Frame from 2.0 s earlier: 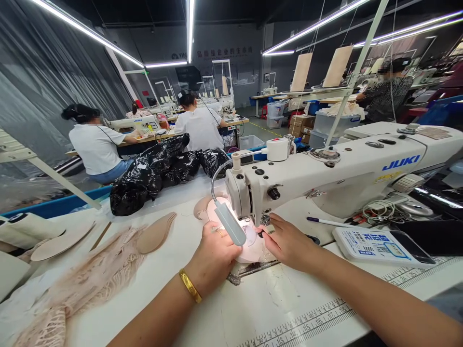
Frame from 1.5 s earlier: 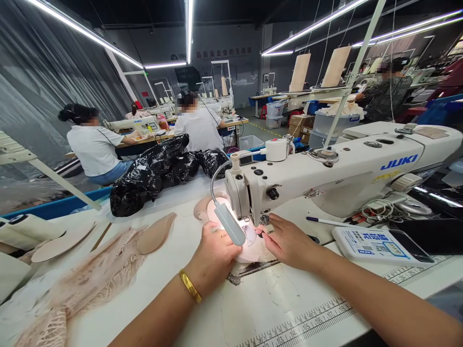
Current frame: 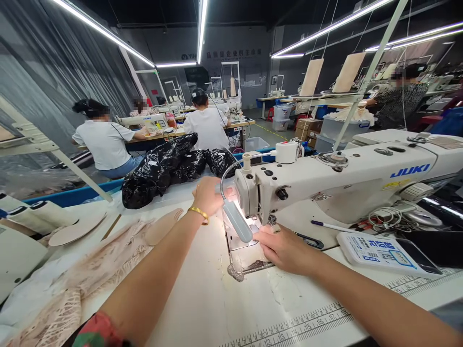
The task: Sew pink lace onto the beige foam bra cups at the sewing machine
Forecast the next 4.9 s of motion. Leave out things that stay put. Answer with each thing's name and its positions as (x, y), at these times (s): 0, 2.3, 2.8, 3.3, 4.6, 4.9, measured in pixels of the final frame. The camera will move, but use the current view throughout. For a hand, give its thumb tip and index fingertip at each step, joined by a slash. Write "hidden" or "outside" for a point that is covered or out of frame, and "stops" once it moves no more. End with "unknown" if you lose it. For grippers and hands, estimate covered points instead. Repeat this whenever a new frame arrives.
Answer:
pile of pink lace pieces: (90, 273) (79, 332) (82, 301) (90, 289) stops
black thread snips: (310, 240) (310, 240) (310, 240) (295, 238) (315, 241) (315, 241)

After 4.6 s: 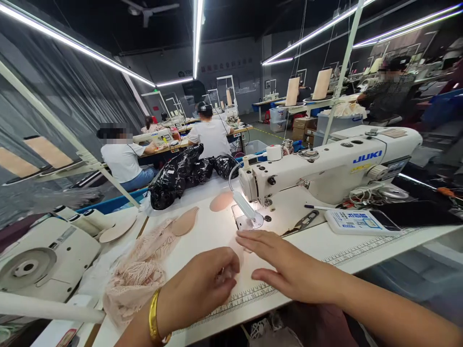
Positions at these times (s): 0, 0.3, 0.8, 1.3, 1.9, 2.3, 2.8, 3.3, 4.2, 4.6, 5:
pink lace piece: (226, 277) (249, 285) (243, 270) (240, 262) (242, 267) (240, 267) (231, 232) (231, 227) (234, 227) (234, 223) (246, 226)
pink lace piece: hidden (185, 291) (180, 251) stops
beige foam bra cup: (184, 223) (184, 223) (184, 223) (187, 222) (231, 247) (231, 269) (227, 232) (240, 230) hidden hidden hidden
left hand: (228, 280)/(232, 278) (193, 246)/(194, 230) (234, 246)/(229, 250) (193, 225)/(191, 222) (223, 234)/(220, 241) (245, 252)/(242, 236) (230, 248)/(225, 253) (245, 235)/(242, 245) (249, 233)/(256, 232) (250, 228)/(256, 227) (250, 223)/(253, 228)
right hand: (258, 268)/(241, 244) (227, 268)/(237, 261) (243, 254)/(254, 249) (247, 237)/(249, 235) (253, 222)/(251, 227) (248, 247)/(242, 238) (248, 234)/(243, 241) (263, 228)/(256, 237) (264, 229)/(263, 238) (266, 228)/(261, 233) (267, 224)/(260, 229)

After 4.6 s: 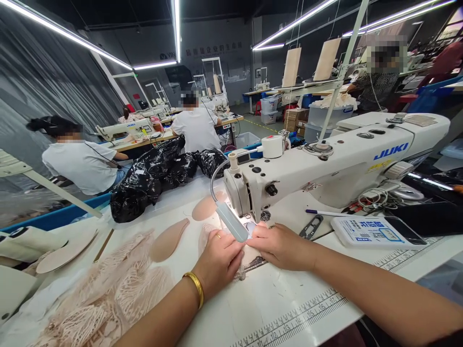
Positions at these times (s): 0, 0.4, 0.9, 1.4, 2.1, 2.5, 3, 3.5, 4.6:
pink lace piece: (221, 241) (236, 243) (232, 243) (221, 278) (219, 313) (224, 309) (228, 298) (261, 298) (257, 279)
beige foam bra cup: hidden hidden hidden (218, 301) outside outside outside (254, 286) (252, 265)
left hand: (240, 249)/(249, 247) (241, 241)/(244, 246) (236, 237)/(237, 243) (201, 290)/(208, 266) (223, 315)/(222, 281) (223, 303)/(231, 288) (237, 299)/(241, 279) (241, 308)/(245, 322) (234, 279)/(233, 288)
right hand: (261, 245)/(256, 251) (263, 240)/(253, 245) (263, 240)/(257, 247) (235, 284)/(237, 251) outside/(262, 279) (271, 345)/(266, 270) (273, 343)/(267, 261) (258, 247)/(257, 260) (266, 235)/(252, 242)

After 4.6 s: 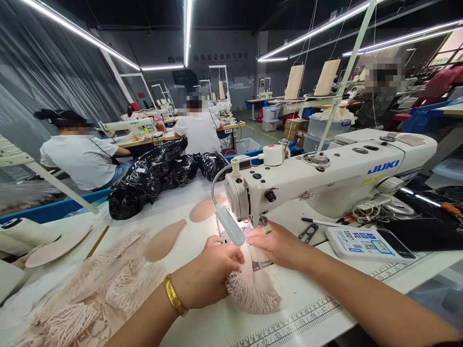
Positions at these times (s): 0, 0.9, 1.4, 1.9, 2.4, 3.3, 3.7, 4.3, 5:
pink lace piece: (251, 284) (243, 261) (245, 248) (244, 240) (243, 248) (248, 249) stops
beige foam bra cup: (247, 268) (243, 253) (243, 246) (241, 238) (243, 248) (245, 248) stops
right hand: (262, 241)/(247, 247) (264, 254)/(261, 270) (269, 243)/(263, 251) (266, 238)/(260, 246) (256, 254)/(240, 254) (262, 241)/(248, 237) (262, 240)/(248, 235) (266, 233)/(275, 246) (266, 234)/(270, 247)

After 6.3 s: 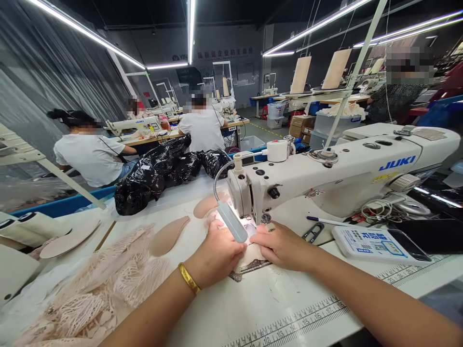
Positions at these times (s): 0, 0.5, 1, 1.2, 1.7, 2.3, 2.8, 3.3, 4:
pink lace piece: (237, 231) (223, 230) (218, 232) (218, 232) (218, 232) (218, 232) (218, 232) (218, 232) hidden
pink lace piece: (139, 280) (139, 280) (153, 303) (196, 316) (209, 319) (223, 303) (224, 296) (240, 319) (209, 241)
beige foam bra cup: (235, 229) (222, 226) (218, 227) (218, 227) (218, 227) (218, 227) (218, 227) (218, 227) hidden
beige foam bra cup: (205, 206) (205, 206) (205, 206) (205, 206) (205, 206) (208, 208) (192, 227) (218, 333) (227, 255)
left hand: (239, 248)/(245, 255) (231, 262)/(237, 263) outside outside (177, 289)/(176, 311) (212, 214)/(210, 207) (184, 219)/(190, 219) (234, 301)/(237, 271) (222, 265)/(229, 277)

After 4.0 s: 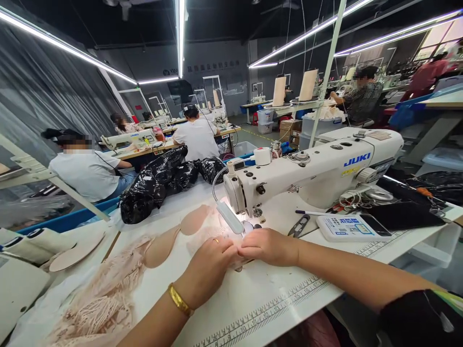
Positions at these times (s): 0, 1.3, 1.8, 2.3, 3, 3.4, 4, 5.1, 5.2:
pink lace piece: (211, 241) (208, 245) (217, 233) (218, 229) (216, 231) (217, 239) (211, 277) (223, 273) (224, 273)
beige foam bra cup: (228, 249) hidden hidden hidden hidden (223, 247) (225, 301) (240, 291) (240, 291)
left hand: (224, 258)/(231, 268) (240, 247)/(245, 249) (240, 241)/(247, 241) (239, 238)/(243, 241) (235, 235)/(239, 239) (226, 259)/(236, 252) (210, 278)/(212, 276) (219, 275)/(226, 264) (220, 274)/(227, 264)
right hand: (248, 249)/(245, 260) (254, 243)/(246, 248) (256, 239)/(251, 245) (259, 238)/(254, 244) (259, 237)/(254, 244) (237, 249)/(235, 240) (237, 316)/(229, 291) (246, 283)/(248, 251) (246, 284)/(248, 251)

